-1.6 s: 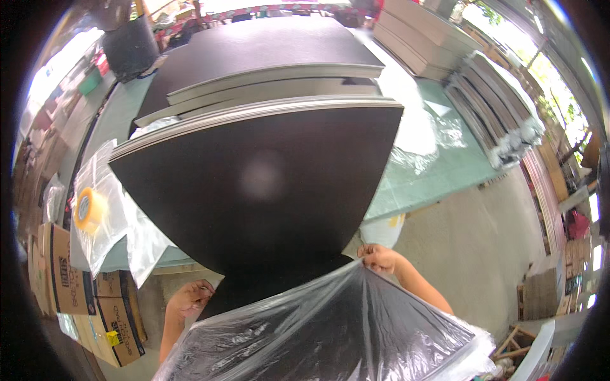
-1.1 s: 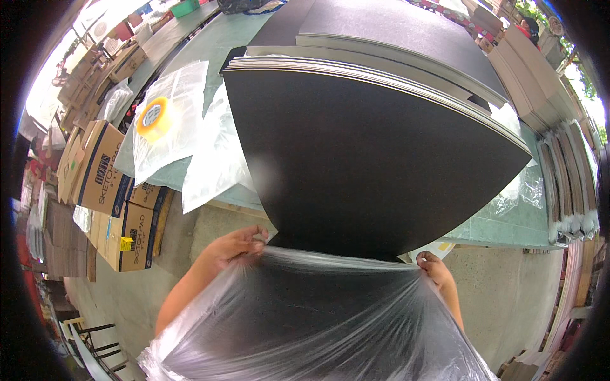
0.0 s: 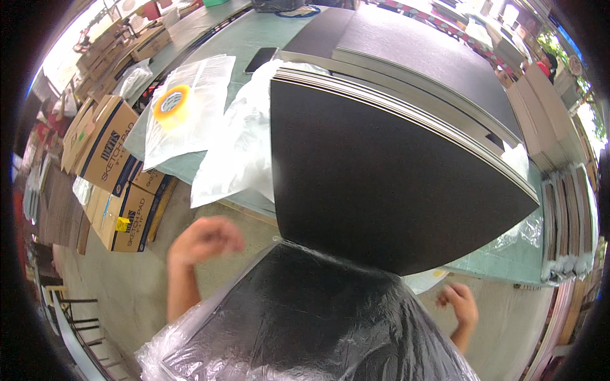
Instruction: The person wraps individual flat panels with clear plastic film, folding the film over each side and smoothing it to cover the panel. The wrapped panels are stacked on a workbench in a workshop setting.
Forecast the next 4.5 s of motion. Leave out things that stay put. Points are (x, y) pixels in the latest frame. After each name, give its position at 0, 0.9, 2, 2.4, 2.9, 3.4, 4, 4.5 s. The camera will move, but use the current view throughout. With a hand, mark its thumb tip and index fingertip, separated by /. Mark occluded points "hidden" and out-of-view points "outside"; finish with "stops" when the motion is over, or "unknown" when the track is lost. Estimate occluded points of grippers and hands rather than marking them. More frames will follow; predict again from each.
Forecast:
clear plastic bag: (238, 143) (256, 130) (183, 28) (285, 234) (372, 234) (370, 228) (365, 227) (368, 231)
left hand: (237, 251)/(246, 248) (300, 175)/(299, 169) (125, 42)/(134, 32) (331, 275)/(334, 267) (329, 183)/(332, 190) (391, 286)/(371, 277) (389, 269)/(385, 252) (142, 209)/(142, 209)
right hand: (439, 296)/(432, 298) (384, 281)/(382, 276) (381, 281)/(378, 279) (375, 288)/(377, 257) (428, 271)/(421, 260) (394, 254)/(381, 247) (418, 263)/(407, 253) (494, 255)/(485, 252)

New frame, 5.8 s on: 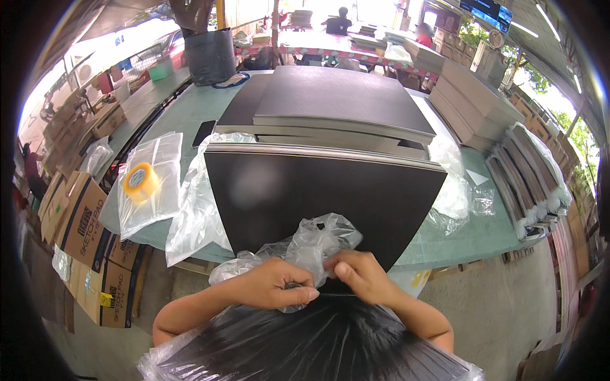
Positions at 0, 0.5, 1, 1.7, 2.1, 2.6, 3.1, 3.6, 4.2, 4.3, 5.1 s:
clear plastic bag: (305, 250) (309, 268) (312, 262) (319, 277) (315, 264) (273, 288) (264, 271) (263, 248) (307, 280) (308, 305) (360, 273)
left hand: (314, 295)/(305, 298) (291, 328)/(290, 318) (294, 282)/(299, 269) (285, 300)/(281, 294) (292, 271)/(280, 275) outside (263, 349)/(279, 335) (191, 206)/(186, 197) (302, 259)/(309, 269) (293, 286)/(299, 294) (261, 294)/(266, 278)
right hand: (331, 273)/(331, 277) (381, 219)/(364, 213) (349, 268)/(346, 254) (386, 244)/(379, 243) (344, 254)/(341, 247) (350, 263)/(349, 261) (348, 265)/(355, 266) (371, 249)/(367, 263) (336, 290)/(330, 286) (349, 306)/(336, 300) (418, 252)/(416, 239)

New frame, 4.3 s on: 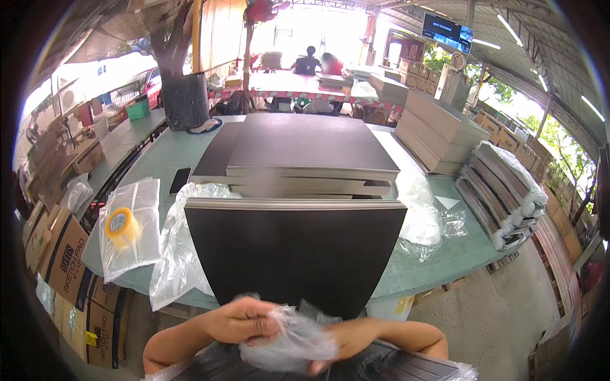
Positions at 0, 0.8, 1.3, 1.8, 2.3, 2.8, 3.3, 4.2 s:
clear plastic bag: (291, 341) (332, 322) (295, 309) (180, 290) (253, 295) (310, 296) (297, 360) (297, 360)
black and white panel: (294, 257) (294, 257) (294, 257) (294, 257) (297, 293) (299, 292) (297, 362) (297, 362)
clear plastic bag: hidden hidden hidden (216, 331) (216, 331) (216, 331) (216, 331) (276, 295)
left hand: (273, 325)/(280, 331) (246, 334)/(249, 319) (210, 307)/(205, 303) (141, 235)/(140, 226) (179, 268)/(183, 250) (203, 309)/(206, 303) (193, 314)/(194, 317) (276, 306)/(276, 307)
right hand: (327, 339)/(316, 335) (391, 283)/(388, 272) (385, 314)/(379, 302) (377, 271)/(371, 252) (429, 268)/(430, 251) (366, 316)/(361, 307) (387, 313)/(380, 315) (297, 311)/(299, 315)

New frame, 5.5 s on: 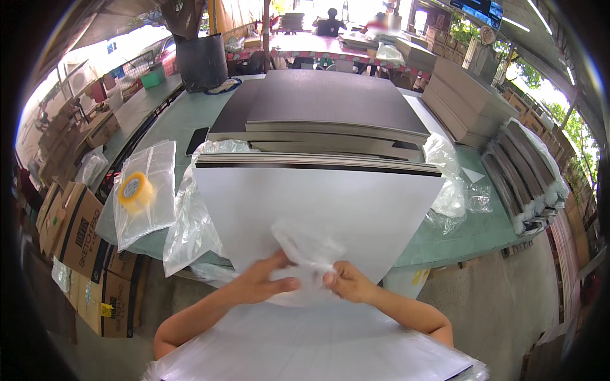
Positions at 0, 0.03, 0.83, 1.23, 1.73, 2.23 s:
clear plastic bag: (307, 255) (306, 263) (311, 261) (316, 268) (294, 262) (293, 230)
left hand: (291, 277)/(292, 257) (303, 275)/(304, 261) (276, 238)/(277, 242) (276, 241)/(267, 244) (199, 214)/(200, 223) (215, 205)/(211, 201)
right hand: (324, 274)/(329, 288) (321, 280)/(326, 293) (360, 261)/(360, 261) (353, 277)/(354, 271) (376, 250)/(372, 267) (374, 261)/(373, 275)

